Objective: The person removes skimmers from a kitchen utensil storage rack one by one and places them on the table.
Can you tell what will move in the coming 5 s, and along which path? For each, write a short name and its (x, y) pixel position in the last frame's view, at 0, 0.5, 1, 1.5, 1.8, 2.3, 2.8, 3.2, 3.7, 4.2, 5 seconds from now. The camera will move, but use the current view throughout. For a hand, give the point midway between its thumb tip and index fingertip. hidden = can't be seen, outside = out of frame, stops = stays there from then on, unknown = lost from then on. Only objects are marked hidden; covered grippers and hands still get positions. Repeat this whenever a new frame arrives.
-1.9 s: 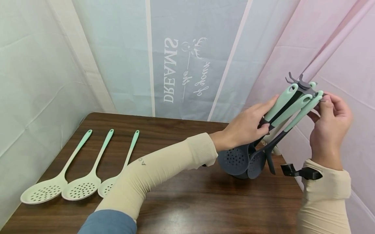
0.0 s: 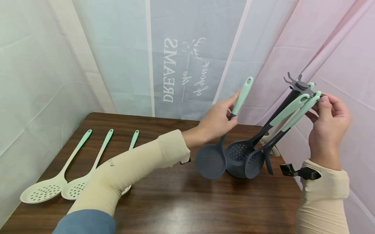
gray skimmer with mint handle: (224, 133) (207, 137) (191, 143) (179, 150) (173, 155) (163, 159) (159, 163) (157, 162) stops
left hand: (242, 103) (220, 106) (202, 112) (190, 119) (183, 125) (171, 129) (165, 136) (163, 136) (160, 137) (160, 141) (158, 147)

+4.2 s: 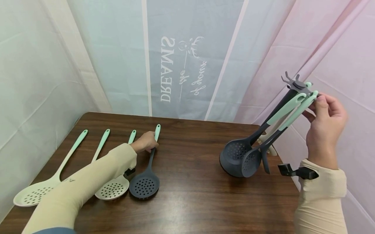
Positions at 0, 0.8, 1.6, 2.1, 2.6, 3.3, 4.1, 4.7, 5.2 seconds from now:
left hand: (157, 141) (155, 146) (156, 147) (156, 146) (159, 139) (183, 123) (204, 114) (219, 112) (239, 109)
right hand: (321, 93) (321, 93) (327, 94) (319, 84) unknown

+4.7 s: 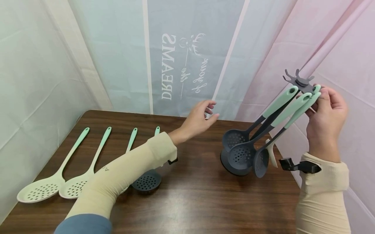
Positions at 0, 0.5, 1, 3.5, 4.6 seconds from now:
gray skimmer with mint handle: (258, 121) (258, 121) (258, 121) (253, 126) (253, 129)
left hand: (221, 109) (241, 106) (266, 107) (274, 108) (274, 107)

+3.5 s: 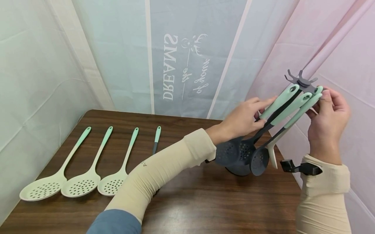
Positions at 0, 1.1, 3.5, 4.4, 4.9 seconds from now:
gray skimmer with mint handle: (255, 125) (255, 128) (186, 149) (181, 157) (179, 158)
left hand: (276, 108) (276, 107) (193, 123) (187, 132) (185, 133)

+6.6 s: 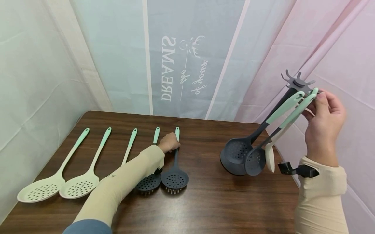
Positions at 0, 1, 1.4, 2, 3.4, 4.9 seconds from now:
gray skimmer with mint handle: (176, 161) (176, 161) (176, 161) (176, 161) (178, 168) (178, 168)
left hand: (179, 146) (179, 146) (181, 144) (183, 144) (254, 108) (282, 101)
right hand: (321, 90) (326, 96) (335, 87) (321, 83) (322, 86) (323, 88)

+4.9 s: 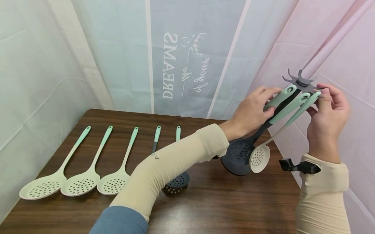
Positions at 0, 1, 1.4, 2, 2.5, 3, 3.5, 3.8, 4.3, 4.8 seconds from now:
gray skimmer with mint handle: (257, 119) (252, 118) (254, 119) (256, 119) (247, 124) (236, 126) (225, 135) (220, 141) (214, 152) (209, 156)
left hand: (283, 98) (283, 95) (285, 94) (284, 94) (274, 87) (254, 85) (235, 101) (227, 109) (221, 123) (212, 128)

